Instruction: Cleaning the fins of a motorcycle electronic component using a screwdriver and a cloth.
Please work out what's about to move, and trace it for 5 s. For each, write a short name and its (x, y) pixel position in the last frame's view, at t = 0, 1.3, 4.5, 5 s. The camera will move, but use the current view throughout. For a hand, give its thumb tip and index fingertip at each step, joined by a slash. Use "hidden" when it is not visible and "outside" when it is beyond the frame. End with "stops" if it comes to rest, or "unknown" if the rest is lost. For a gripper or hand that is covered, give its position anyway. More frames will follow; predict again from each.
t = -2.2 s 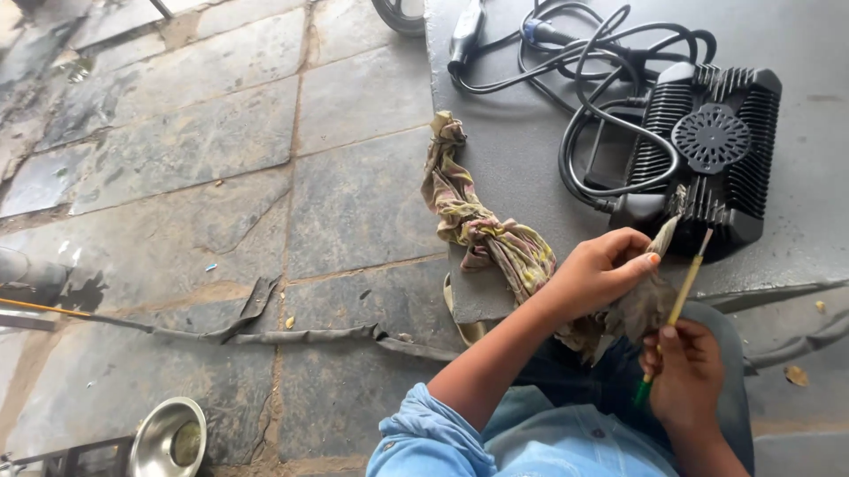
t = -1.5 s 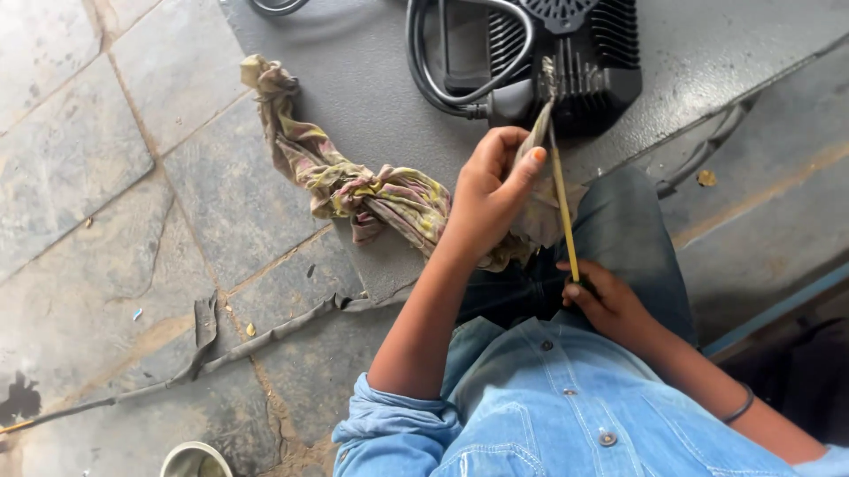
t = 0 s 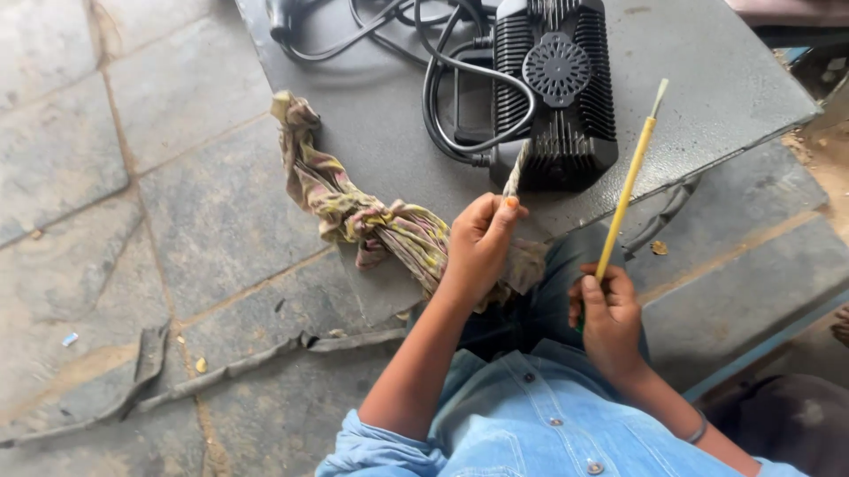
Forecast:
yellow screwdriver with green handle: (618, 219) (785, 220) (653, 37) (666, 45)
left hand: (508, 201)/(517, 217) (549, 174)/(551, 190) (597, 197)/(579, 205) (596, 194)/(576, 201)
right hand: (588, 281)/(583, 272) (810, 269)/(801, 248) outside unknown

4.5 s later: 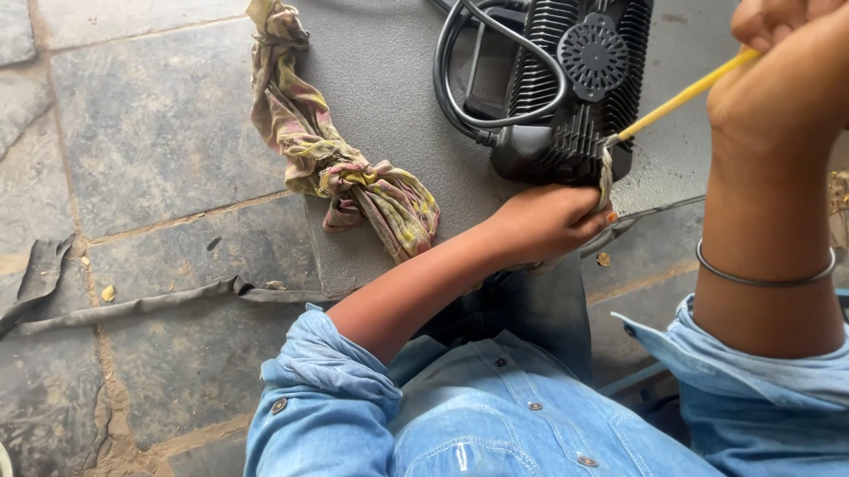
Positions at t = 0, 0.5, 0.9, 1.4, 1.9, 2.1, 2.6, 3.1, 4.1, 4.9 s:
yellow screwdriver with green handle: (723, 72) (733, 84) (741, 94) (752, 106) (760, 189) (750, 220) (648, 302) (605, 300) (601, 296) (593, 292)
knotted cloth rag with pink and yellow pattern: (356, 183) (356, 185) (358, 185) (373, 184) (362, 184) (362, 184) (365, 164) (359, 164) (370, 180) (369, 180)
left hand: (614, 221)/(589, 223) (612, 217)/(586, 218) (611, 212)/(583, 212) (582, 298)/(587, 277) (532, 292)/(528, 283) (535, 292)/(531, 284) (567, 243)/(583, 248) (610, 219)/(622, 222) (633, 217)/(614, 206) (614, 222)/(617, 202)

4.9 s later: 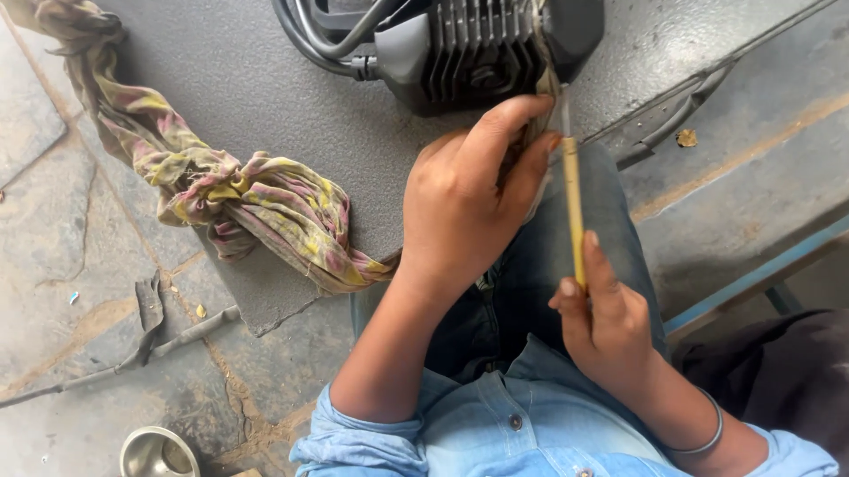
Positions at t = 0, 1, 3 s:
yellow screwdriver with green handle: (577, 225) (605, 202) hidden
knotted cloth rag with pink and yellow pattern: (239, 189) (242, 203) (245, 213)
left hand: (547, 141)/(536, 109) (509, 144)/(505, 97) (550, 199)/(518, 128)
right hand: (563, 281)/(587, 231) (599, 254)/(616, 199) unknown

